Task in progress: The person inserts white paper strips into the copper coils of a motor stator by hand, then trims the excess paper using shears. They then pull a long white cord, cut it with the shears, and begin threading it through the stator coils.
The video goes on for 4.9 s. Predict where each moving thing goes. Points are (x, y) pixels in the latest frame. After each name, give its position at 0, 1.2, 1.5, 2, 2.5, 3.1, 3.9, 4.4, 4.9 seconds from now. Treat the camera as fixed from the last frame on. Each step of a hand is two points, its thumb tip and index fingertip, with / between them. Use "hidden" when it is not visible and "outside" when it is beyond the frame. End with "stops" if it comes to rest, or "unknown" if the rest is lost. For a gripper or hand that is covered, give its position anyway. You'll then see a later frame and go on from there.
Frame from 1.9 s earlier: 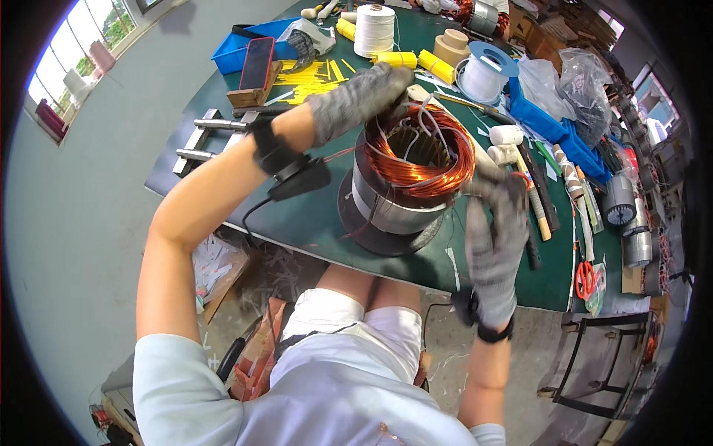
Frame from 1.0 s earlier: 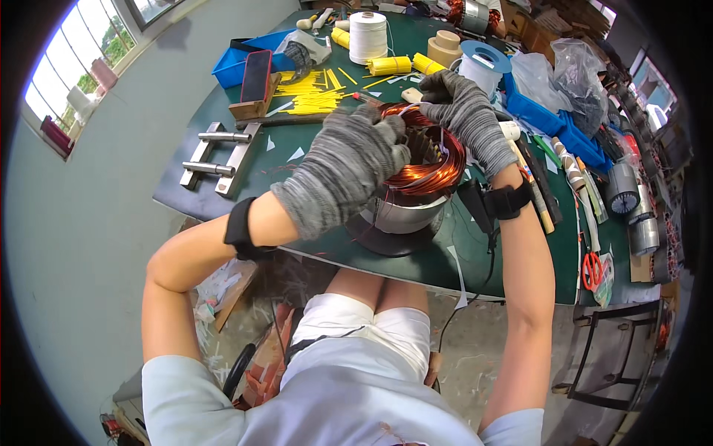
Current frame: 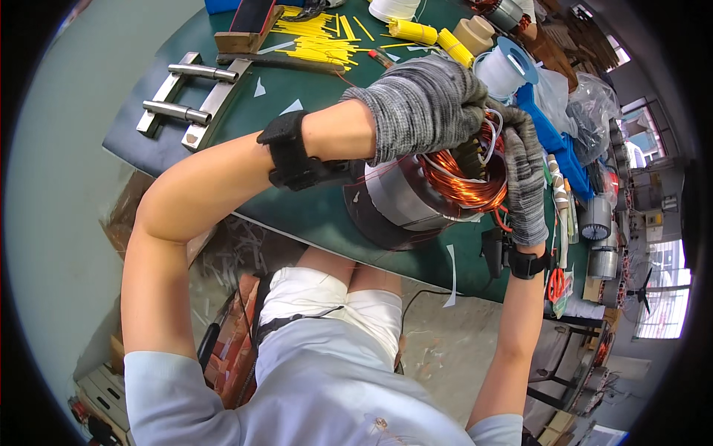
motor stator with copper coils: (432, 173) (432, 166) (429, 161) (437, 163) (441, 175) (457, 179) (427, 161) (442, 164) (432, 159)
left hand: (478, 112)/(470, 101) (465, 98)/(468, 88) (460, 97)/(471, 97) (483, 107)/(476, 88) (497, 141)/(508, 142) (494, 96)/(512, 89) (419, 142)/(418, 144) (481, 79)/(472, 88) (440, 109)/(442, 100)
right hand: (511, 133)/(498, 117) (484, 109)/(483, 101) (486, 112)/(488, 104) (493, 119)/(498, 107) (494, 125)/(497, 113) (501, 125)/(499, 116) (494, 122)/(493, 112) (496, 126)/(495, 116) (499, 131)/(501, 121)

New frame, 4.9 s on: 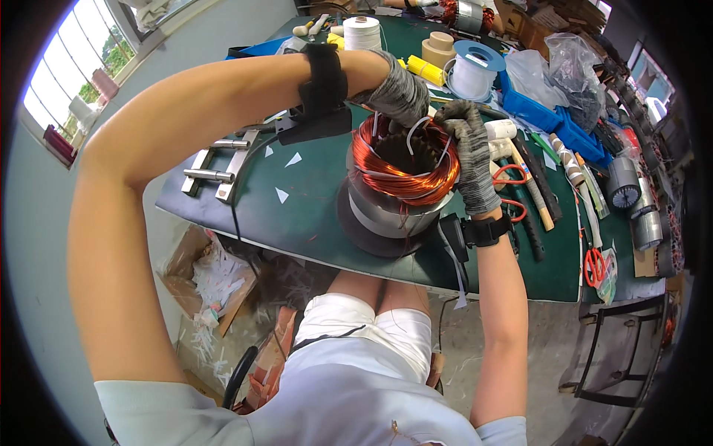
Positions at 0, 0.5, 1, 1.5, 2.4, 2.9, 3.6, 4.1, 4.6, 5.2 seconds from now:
motor stator with copper coils: (401, 172) (402, 169) (404, 182) (410, 177) (415, 180) (409, 183) (409, 181) (408, 180) (419, 180) (449, 198)
left hand: (394, 128)/(401, 120) (407, 96)/(428, 85) (408, 117)/(411, 95) (413, 120)/(432, 108) (398, 120)/(417, 112) (400, 132)/(404, 127) (393, 135)/(398, 127) (397, 114)/(408, 111) (377, 129)/(380, 133) (395, 160)/(399, 158)
right hand: (450, 126)/(447, 116) (450, 127)/(444, 117) (457, 127)/(441, 119) (451, 136)/(443, 119) (464, 126)/(454, 112) (471, 131)/(458, 122) (463, 129)/(452, 117) (473, 130)/(460, 122) (465, 115)/(442, 101) (516, 148)/(526, 116)

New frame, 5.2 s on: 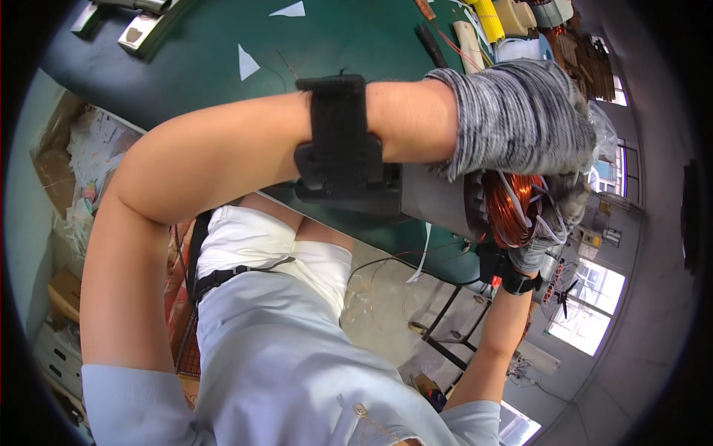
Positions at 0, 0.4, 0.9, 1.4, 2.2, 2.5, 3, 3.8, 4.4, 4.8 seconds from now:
motor stator with copper coils: (479, 195) (487, 208) (470, 157) (511, 179) (489, 143) (476, 138) (473, 141) (466, 139) (469, 141) (489, 151)
flat dark bar tool: hidden hidden hidden hidden (555, 228) (547, 212) (617, 238) (598, 201) (583, 199) (525, 209)
left hand: (504, 158)/(499, 150) (534, 158)/(530, 145) (559, 104)/(535, 100) (540, 134)/(560, 110) (496, 214)/(523, 198) (487, 216)/(518, 206) (494, 228)/(524, 216) (494, 226)/(527, 212) (502, 230)/(530, 217) (492, 231)/(518, 227)
right hand: (548, 192)/(568, 173) (551, 179)/(565, 160) (557, 147)/(556, 131) (514, 182)/(524, 169) (462, 230)/(479, 222) (497, 235)/(491, 227) (542, 228)/(555, 217) (560, 210)/(568, 196) (540, 211)/(552, 198) (496, 229)/(509, 224)

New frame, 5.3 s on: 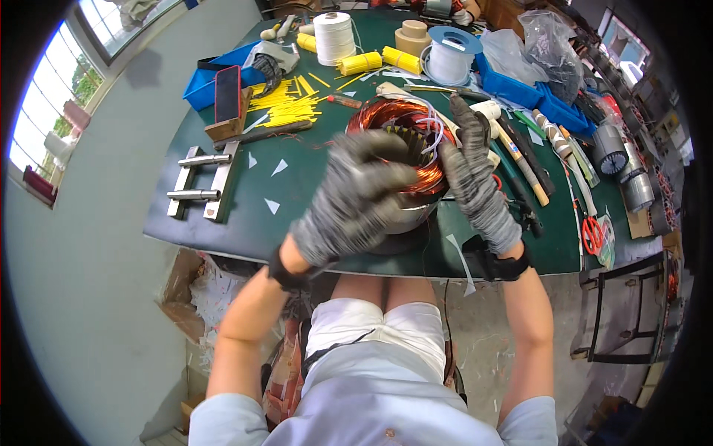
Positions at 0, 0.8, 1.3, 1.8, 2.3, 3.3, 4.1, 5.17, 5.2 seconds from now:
motor stator with copper coils: (399, 158) (399, 162) (402, 166) (404, 167) (397, 168) (401, 170) stops
left hand: (395, 196)/(408, 182) (383, 118)/(391, 103) (386, 101)/(386, 92) (387, 103)/(390, 102) (393, 96)/(401, 98) (376, 127)/(394, 89) (378, 123)/(410, 103) (415, 111)/(406, 110) (414, 111)/(404, 110)
right hand: (447, 144)/(451, 105) (431, 109)/(425, 101) (439, 108)/(429, 98) (418, 100)/(416, 96) (418, 110)/(431, 104) (425, 107)/(434, 107) (446, 106)/(439, 93) (450, 132)/(449, 110) (449, 131)/(448, 109)

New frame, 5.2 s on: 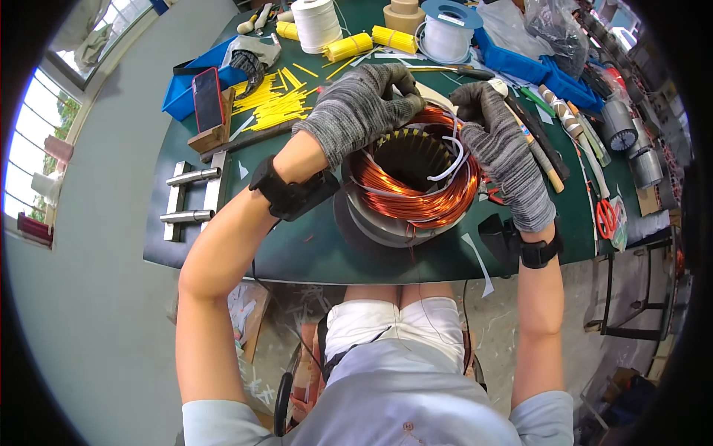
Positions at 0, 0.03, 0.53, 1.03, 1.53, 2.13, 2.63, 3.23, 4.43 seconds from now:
motor stator with copper coils: (410, 176) (410, 176) (409, 177) (406, 172) (404, 170) (408, 177) (408, 175) (401, 174) (395, 178)
left hand: (416, 105)/(404, 104) (414, 106)/(403, 104) (414, 111)/(405, 107) (386, 128)/(398, 112) (350, 95)/(348, 104) (400, 146)/(407, 146) (405, 102)/(409, 114) (406, 91)/(401, 102) (367, 146)/(374, 90)
right hand: (458, 128)/(455, 102) (457, 127)/(454, 101) (436, 105)/(425, 94) (444, 100)/(432, 92) (447, 104)/(436, 95) (460, 123)/(453, 115) (464, 119)/(452, 111) (449, 102)/(450, 92) (421, 106)/(414, 103)

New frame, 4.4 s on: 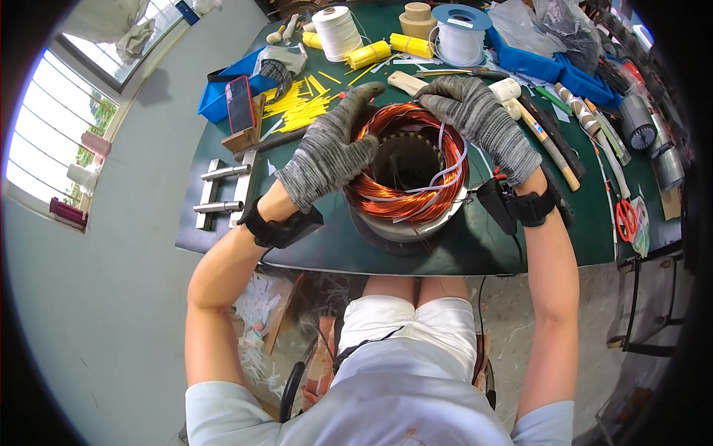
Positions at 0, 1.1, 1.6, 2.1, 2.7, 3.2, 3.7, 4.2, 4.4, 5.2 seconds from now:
motor stator with copper coils: (405, 172) (391, 162) (396, 160) (389, 174) (394, 177) (403, 172) stops
white workbench drawer: hidden hidden hidden (528, 264) (528, 264) (551, 268) (539, 274) (552, 251) (556, 254) (518, 288)
left hand: (373, 140)/(379, 90) (429, 215)/(437, 191) (414, 216)/(437, 177) (386, 363)/(397, 358) (378, 195)/(372, 137) (501, 308)/(522, 282) (514, 280)/(529, 252) (528, 233)/(524, 221) (526, 239)/(525, 227) (372, 288)/(379, 274)
right hand: (424, 102)/(420, 101) (509, 107)/(485, 74) (445, 256)/(462, 212) (462, 429)/(463, 406) (579, 330)/(590, 323) (583, 266)/(589, 259) (568, 223)/(574, 210) (568, 287)/(565, 286) (558, 258)/(559, 262) (444, 326)/(432, 314)

